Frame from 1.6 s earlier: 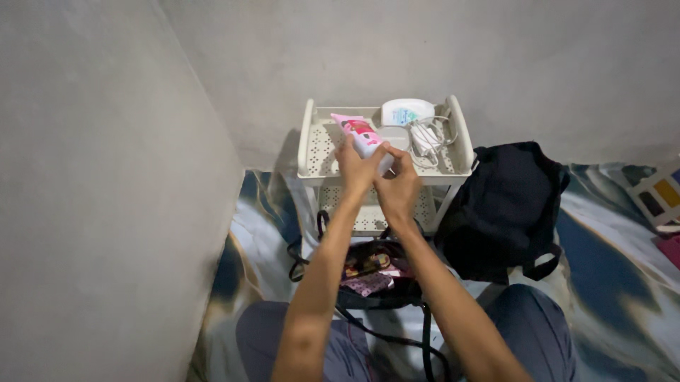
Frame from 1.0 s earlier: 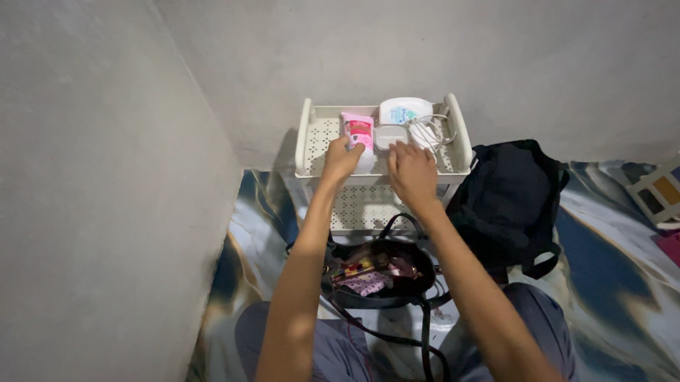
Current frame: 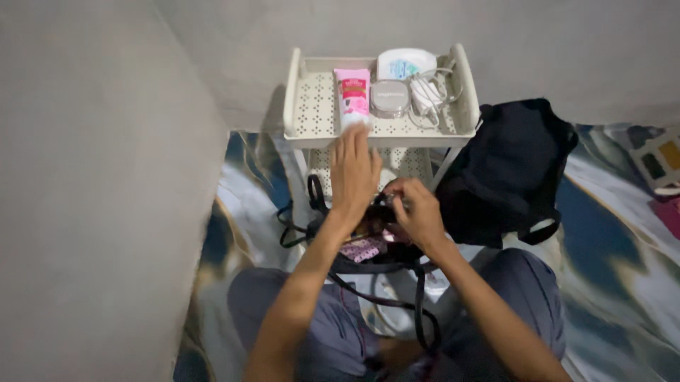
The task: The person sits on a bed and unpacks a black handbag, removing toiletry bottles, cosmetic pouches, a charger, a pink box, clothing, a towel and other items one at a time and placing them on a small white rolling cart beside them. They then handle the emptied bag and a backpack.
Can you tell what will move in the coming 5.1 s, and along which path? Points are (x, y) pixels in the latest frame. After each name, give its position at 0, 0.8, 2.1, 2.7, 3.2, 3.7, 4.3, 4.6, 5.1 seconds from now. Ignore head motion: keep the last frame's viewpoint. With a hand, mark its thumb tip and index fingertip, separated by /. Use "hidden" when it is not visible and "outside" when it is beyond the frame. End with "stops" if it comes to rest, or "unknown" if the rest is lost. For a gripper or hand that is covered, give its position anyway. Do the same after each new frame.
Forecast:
pink and white lotion tube: (354, 100) (354, 100) (354, 100) (354, 100) (354, 100) (343, 80) (345, 80) (346, 81) (350, 98)
clear bottle with wide white cap: hidden hidden hidden (395, 220) (392, 72) (371, 49) (373, 52) (374, 52) (376, 63)
pink dotted pouch: (361, 249) (371, 235) (373, 231) (366, 236) (358, 242) stops
left hand: (374, 150)/(362, 132) (362, 240)/(360, 240) (362, 233)/(361, 232) (389, 237)/(383, 218) (381, 112)/(368, 79) (365, 110)/(362, 96) (366, 106)/(362, 94) (373, 107)/(367, 92) (373, 196)/(376, 183)
right hand: (396, 198)/(393, 191) (405, 241)/(405, 241) (394, 243)/(392, 238) (395, 233)/(392, 210) (398, 68)/(402, 38) (374, 46)/(377, 19) (373, 51)/(378, 25) (373, 56)/(380, 22) (393, 161)/(391, 150)

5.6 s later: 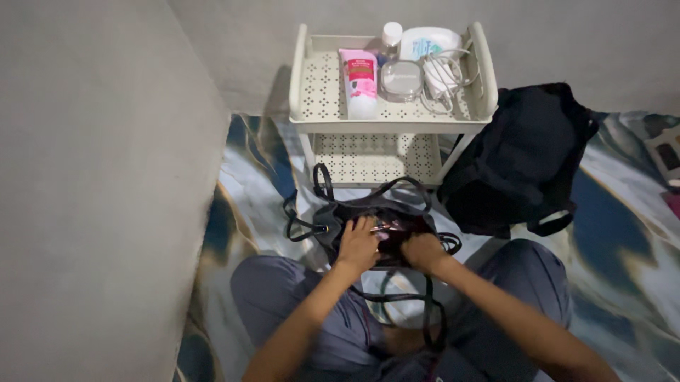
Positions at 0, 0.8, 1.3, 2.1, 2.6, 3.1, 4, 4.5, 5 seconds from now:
small black-capped cosmetic bottle: hidden hidden hidden (454, 91) (389, 45) (379, 47) (381, 66) stops
left hand: (378, 255)/(372, 244) (361, 253)/(374, 234) (365, 243)/(371, 237) (400, 170)/(404, 150) (409, 133)/(388, 104) (410, 125)/(376, 100) (379, 214)/(376, 207) (374, 233)/(371, 224) (364, 222)/(364, 224)
right hand: (411, 254)/(412, 253) (390, 247)/(390, 248) (375, 259)/(379, 252) (463, 101)/(458, 92) (396, 50)/(397, 40) (390, 45)/(393, 47) (409, 185)/(409, 180) (402, 236)/(402, 239) (405, 230)/(406, 232)

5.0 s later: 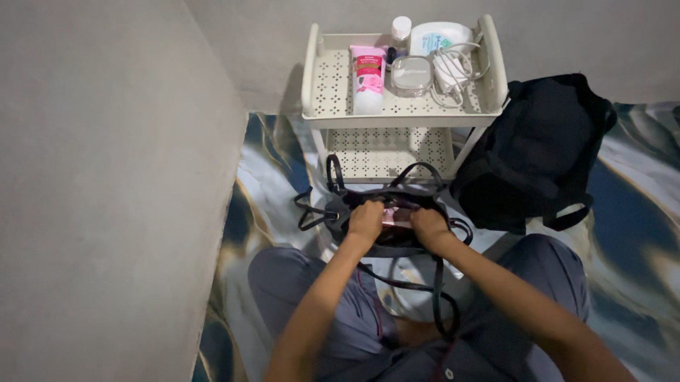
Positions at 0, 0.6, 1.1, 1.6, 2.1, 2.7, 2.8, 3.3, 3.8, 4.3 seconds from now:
long pink box: (396, 218) (415, 228) (459, 143) (451, 82) (439, 83) (438, 85) (438, 84) (441, 91) stops
left hand: (377, 214)/(377, 216) (384, 221)/(379, 218) (375, 138)/(379, 152) (375, 114)/(372, 97) (377, 120)/(376, 101) (373, 128)/(373, 109) (375, 140)/(376, 128) (398, 267)/(387, 252) (386, 267)/(382, 261) (378, 271)/(378, 258)
right hand: (418, 222)/(419, 224) (430, 232)/(437, 217) (507, 157)/(511, 123) (502, 85)/(498, 53) (480, 94)/(475, 57) (467, 94)/(475, 45) (456, 111)/(462, 87) (405, 261)/(410, 256) (428, 244)/(428, 220) (404, 240)/(390, 227)

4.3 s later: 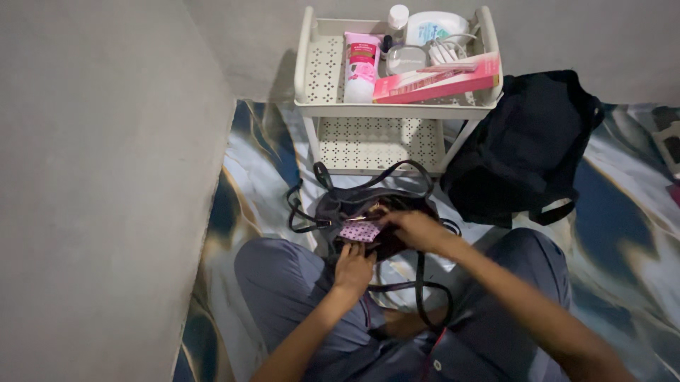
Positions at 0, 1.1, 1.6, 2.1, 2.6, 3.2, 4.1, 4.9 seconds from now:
pink and white lotion tube: (361, 67) (361, 67) (361, 67) (361, 67) hidden hidden (347, 31) (361, 43)
small bottle of yellow liquid: hidden (357, 235) (367, 196) (393, 103) (392, 10) (383, 29) (388, 27) (383, 39)
left hand: (370, 265)/(371, 252) (365, 267)/(368, 265) (366, 232)/(356, 234) (397, 105)/(360, 66) (402, 16)/outside (397, 30)/(378, 7) (397, 31)/(381, 3) (358, 57)/(344, 47)
right hand: (397, 233)/(383, 221) (362, 234)/(372, 233) (368, 239)/(389, 226) (404, 138)/(412, 112) (423, 62)/(419, 48) (410, 63)/(428, 77) (416, 65)/(433, 75) (440, 77)/(442, 63)

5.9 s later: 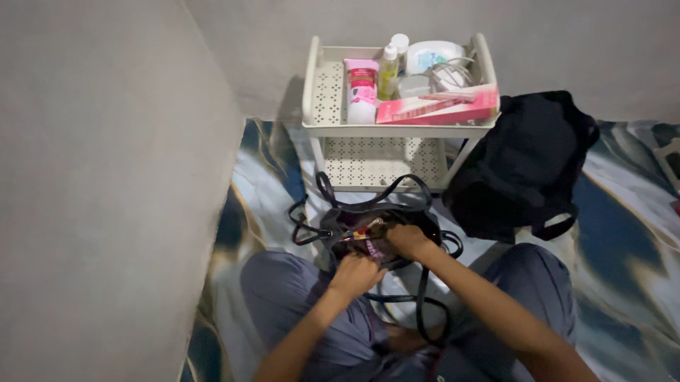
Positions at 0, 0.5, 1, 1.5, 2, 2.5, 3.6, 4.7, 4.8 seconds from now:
pink dotted pouch: (374, 249) (373, 253) (378, 237) (365, 184) (349, 106) (328, 79) (338, 97) stops
left hand: (387, 272)/(372, 269) (382, 274)/(369, 268) (367, 241)/(356, 223) (349, 185)/(349, 174) (347, 136)/(350, 132) (354, 157)/(340, 140) (353, 241)/(350, 234) (346, 237)/(341, 233) (343, 237)/(342, 231)
right hand: (396, 239)/(398, 238) (400, 241)/(397, 233) (397, 232)/(400, 226) (396, 162)/(391, 146) (359, 130)/(358, 127) (340, 73)/(355, 77) (368, 240)/(362, 228) (371, 238)/(382, 227) (369, 226)/(377, 217)

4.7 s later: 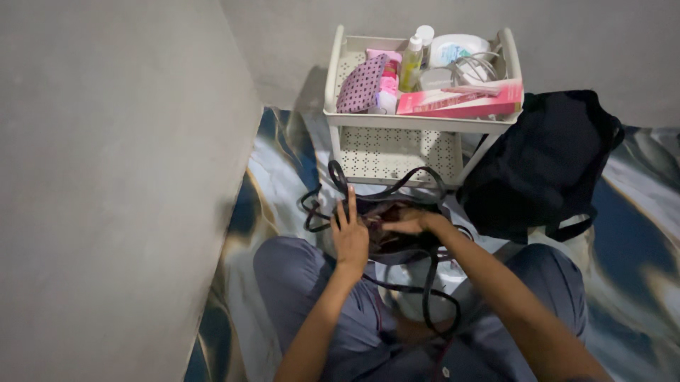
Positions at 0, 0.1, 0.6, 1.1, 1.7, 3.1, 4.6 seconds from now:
multicolored patterned pouch: hidden hidden hidden hidden (379, 226) (352, 67) (354, 73)
left hand: (359, 225)/(355, 222) (357, 226)/(355, 220) (354, 220)/(357, 195) (354, 223)/(356, 196) (357, 227)/(354, 199) (357, 127)/(340, 101) (382, 173)/(377, 164)
right hand: (383, 229)/(395, 219) (383, 217)/(390, 209) (390, 201)/(387, 203) (387, 206)/(387, 204) (383, 244)/(403, 238) (363, 60)/(383, 44) (394, 128)/(394, 120)

